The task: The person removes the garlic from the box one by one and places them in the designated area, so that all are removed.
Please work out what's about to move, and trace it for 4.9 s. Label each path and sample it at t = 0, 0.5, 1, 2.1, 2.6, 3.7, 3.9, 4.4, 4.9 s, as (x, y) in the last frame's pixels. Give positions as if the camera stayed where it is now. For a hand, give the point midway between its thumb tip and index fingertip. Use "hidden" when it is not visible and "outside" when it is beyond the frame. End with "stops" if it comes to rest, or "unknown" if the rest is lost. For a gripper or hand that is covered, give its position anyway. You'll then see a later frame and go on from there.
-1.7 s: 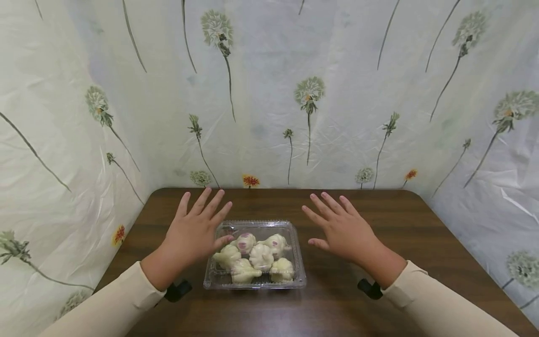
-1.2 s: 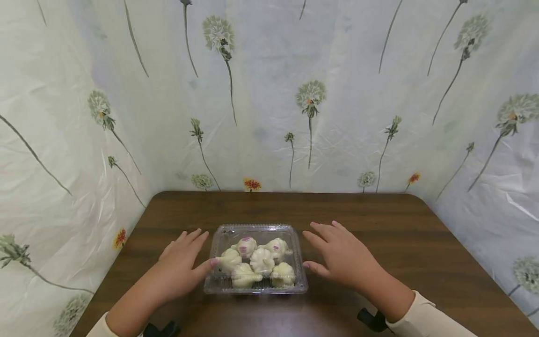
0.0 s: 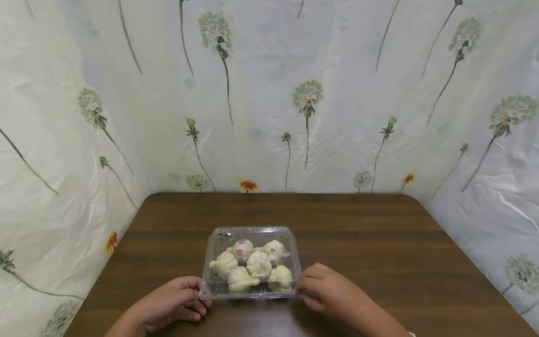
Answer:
clear plastic clamshell box: (252, 263) (252, 263) (251, 263) (252, 262) (252, 259) (253, 254) stops
left hand: (219, 292) (219, 293) (217, 293) (218, 295) (215, 281) (223, 263) stops
right hand: (306, 290) (305, 285) (309, 281) (312, 274) (309, 259) (310, 214) (309, 208) (301, 212) (298, 217)

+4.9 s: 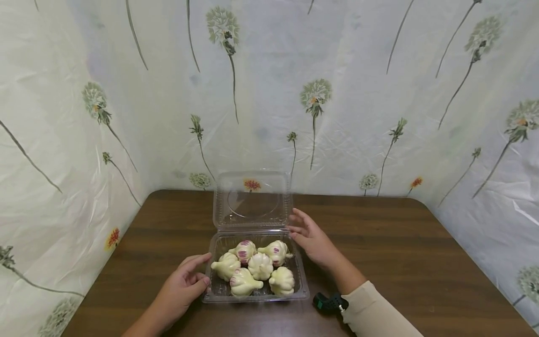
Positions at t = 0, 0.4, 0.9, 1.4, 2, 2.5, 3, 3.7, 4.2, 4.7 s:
right hand: (302, 219) (301, 222) (302, 224) (303, 221) (293, 233) (288, 256) (287, 271) (286, 273) (287, 276) (289, 280)

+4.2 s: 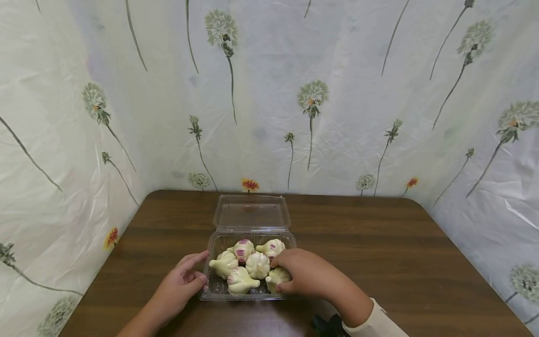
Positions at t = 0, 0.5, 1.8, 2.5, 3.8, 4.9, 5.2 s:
cream-white garlic bulb: (279, 280) (279, 280) (276, 269) (279, 256) (308, 251) (326, 254) (331, 254)
right hand: (285, 274) (286, 278) (286, 262) (291, 251) (320, 244) (336, 246) (341, 246)

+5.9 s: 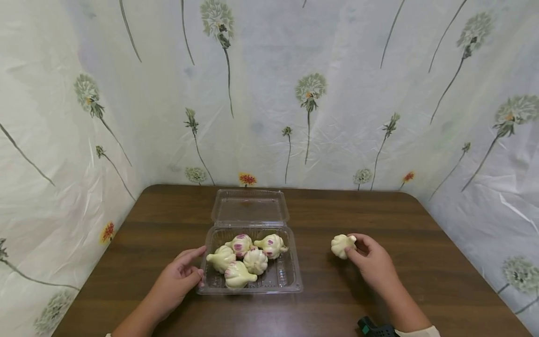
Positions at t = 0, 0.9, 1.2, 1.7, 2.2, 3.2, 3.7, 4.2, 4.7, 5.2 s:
cream-white garlic bulb: (343, 246) (361, 243) (365, 246) stops
right hand: (352, 237) (372, 234) (376, 237) (376, 240) (374, 237) (349, 232) (322, 246) (295, 257) (279, 262) (265, 264)

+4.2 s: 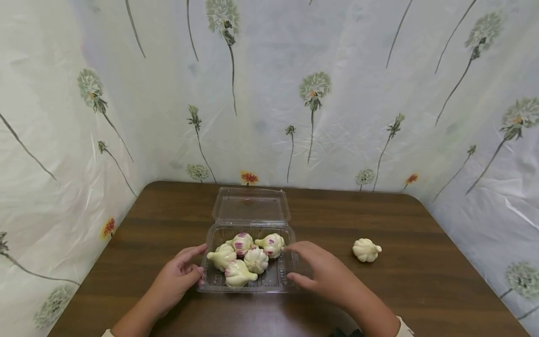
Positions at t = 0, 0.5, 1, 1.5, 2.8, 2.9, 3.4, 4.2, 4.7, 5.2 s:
right hand: (296, 258) (280, 262) (266, 263) (259, 264) (262, 253) (262, 253) (262, 254) (264, 252) (268, 248) (271, 245)

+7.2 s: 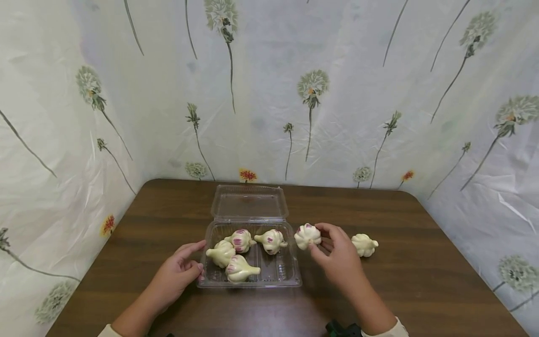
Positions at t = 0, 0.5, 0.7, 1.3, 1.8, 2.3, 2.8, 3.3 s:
garlic bulb with purple streaks: (307, 237) (318, 238) (323, 239) (338, 239) (352, 239) (365, 239) (377, 239) (390, 239)
right hand: (320, 232) (330, 235) (334, 236) (350, 235) (363, 234) (376, 235) (388, 235) (401, 235)

